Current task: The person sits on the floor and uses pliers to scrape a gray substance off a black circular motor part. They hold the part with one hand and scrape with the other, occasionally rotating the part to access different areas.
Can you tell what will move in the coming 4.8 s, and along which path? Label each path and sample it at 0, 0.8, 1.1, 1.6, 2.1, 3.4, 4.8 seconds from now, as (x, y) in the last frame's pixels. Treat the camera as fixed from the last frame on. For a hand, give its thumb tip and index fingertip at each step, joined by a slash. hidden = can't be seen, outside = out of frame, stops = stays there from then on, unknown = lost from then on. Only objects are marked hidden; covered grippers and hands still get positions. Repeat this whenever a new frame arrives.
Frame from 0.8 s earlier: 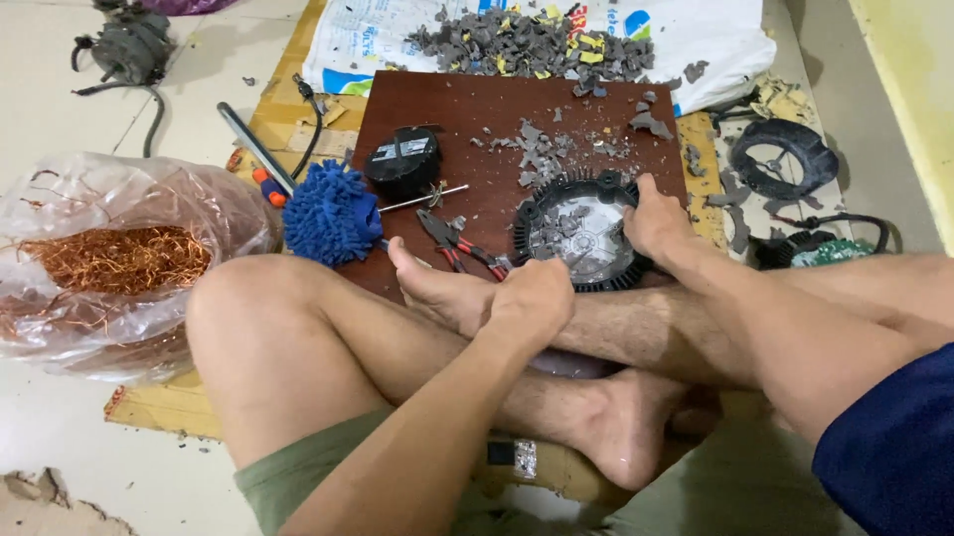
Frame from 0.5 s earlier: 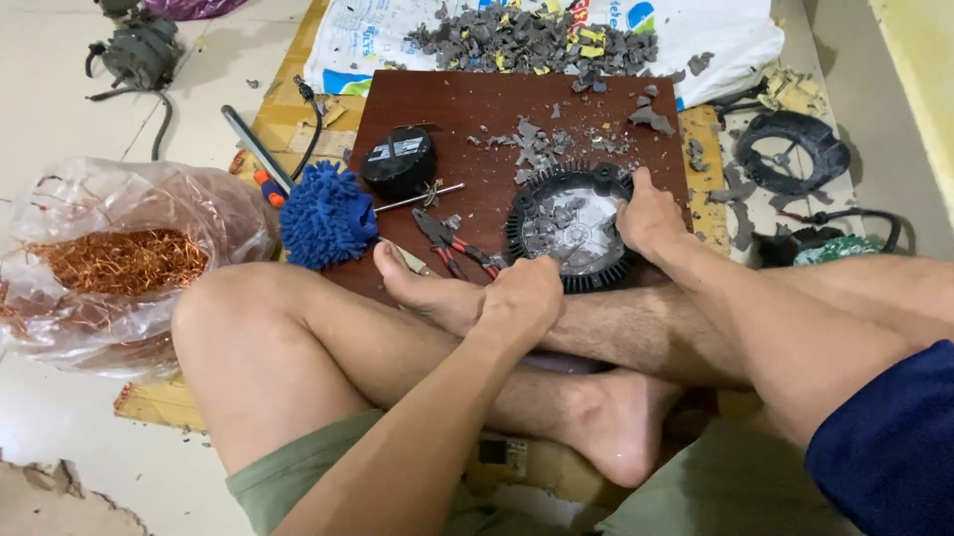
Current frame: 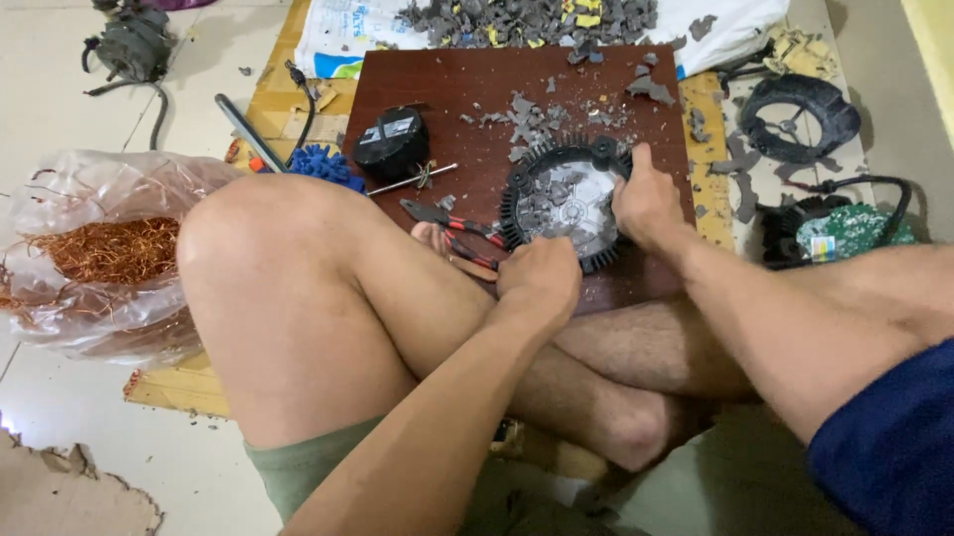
black round finned motor housing: (571, 204) (574, 198) (578, 201) (584, 194) (588, 188) (606, 200) (608, 206)
blue-handled screwdriver: hidden hidden (461, 180) (439, 169) (439, 206) stops
wooden-handled knife: (468, 266) (468, 266) (468, 266) (468, 266) (468, 266) (468, 266) (487, 249)
left hand: (556, 271)/(558, 272) (554, 281)/(566, 274) (453, 221)/(457, 209) (414, 197)/(413, 192) (484, 241)/(477, 253) (504, 260)/(499, 237) (513, 237)/(501, 242)
right hand: (614, 181)/(629, 163) (613, 194)/(643, 178) (624, 187)/(652, 173) (632, 190)/(664, 197) (648, 185)/(685, 186) (650, 203)/(679, 191) (658, 204)/(676, 200)

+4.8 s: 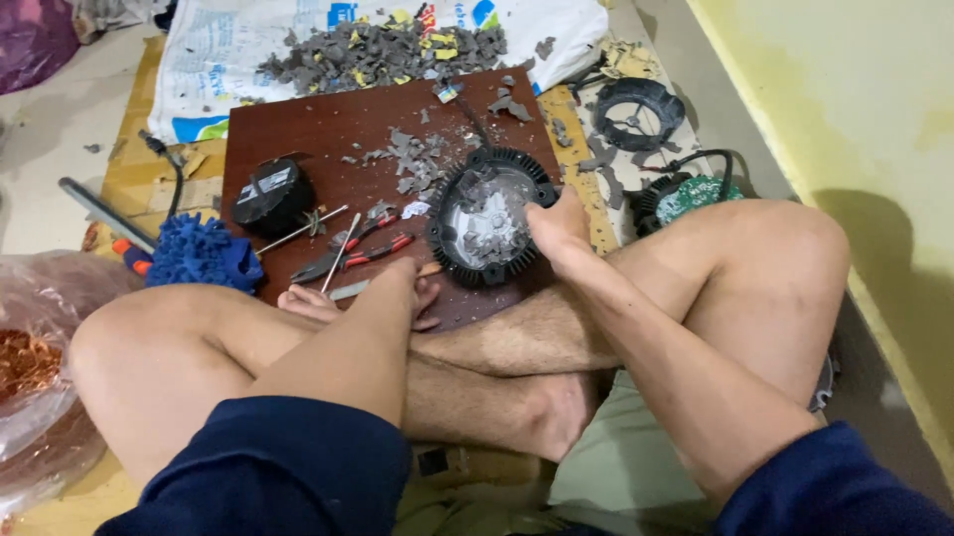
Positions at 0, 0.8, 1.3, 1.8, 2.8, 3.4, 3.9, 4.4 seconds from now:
black round finned motor housing: (492, 217) (504, 202) (477, 209) (485, 206) (463, 165) (595, 137) (559, 146) (533, 187)
wooden-handled knife: (373, 284) (354, 316) (329, 360) (255, 339) (107, 296) (322, 309) (440, 290) (367, 327)
left hand: (417, 263)/(408, 271) (446, 283)/(447, 285) (422, 288)/(417, 297) (426, 291)/(419, 294) (382, 249)/(393, 251) (425, 284)/(428, 278) (462, 281)/(465, 280) (449, 288)/(451, 279)
right hand: (533, 208)/(549, 201) (542, 187)/(560, 158) (519, 199)/(518, 146) (526, 195)/(536, 155) (496, 202)/(488, 145) (603, 164)/(645, 153) (582, 179)/(617, 151) (561, 203)/(573, 177)

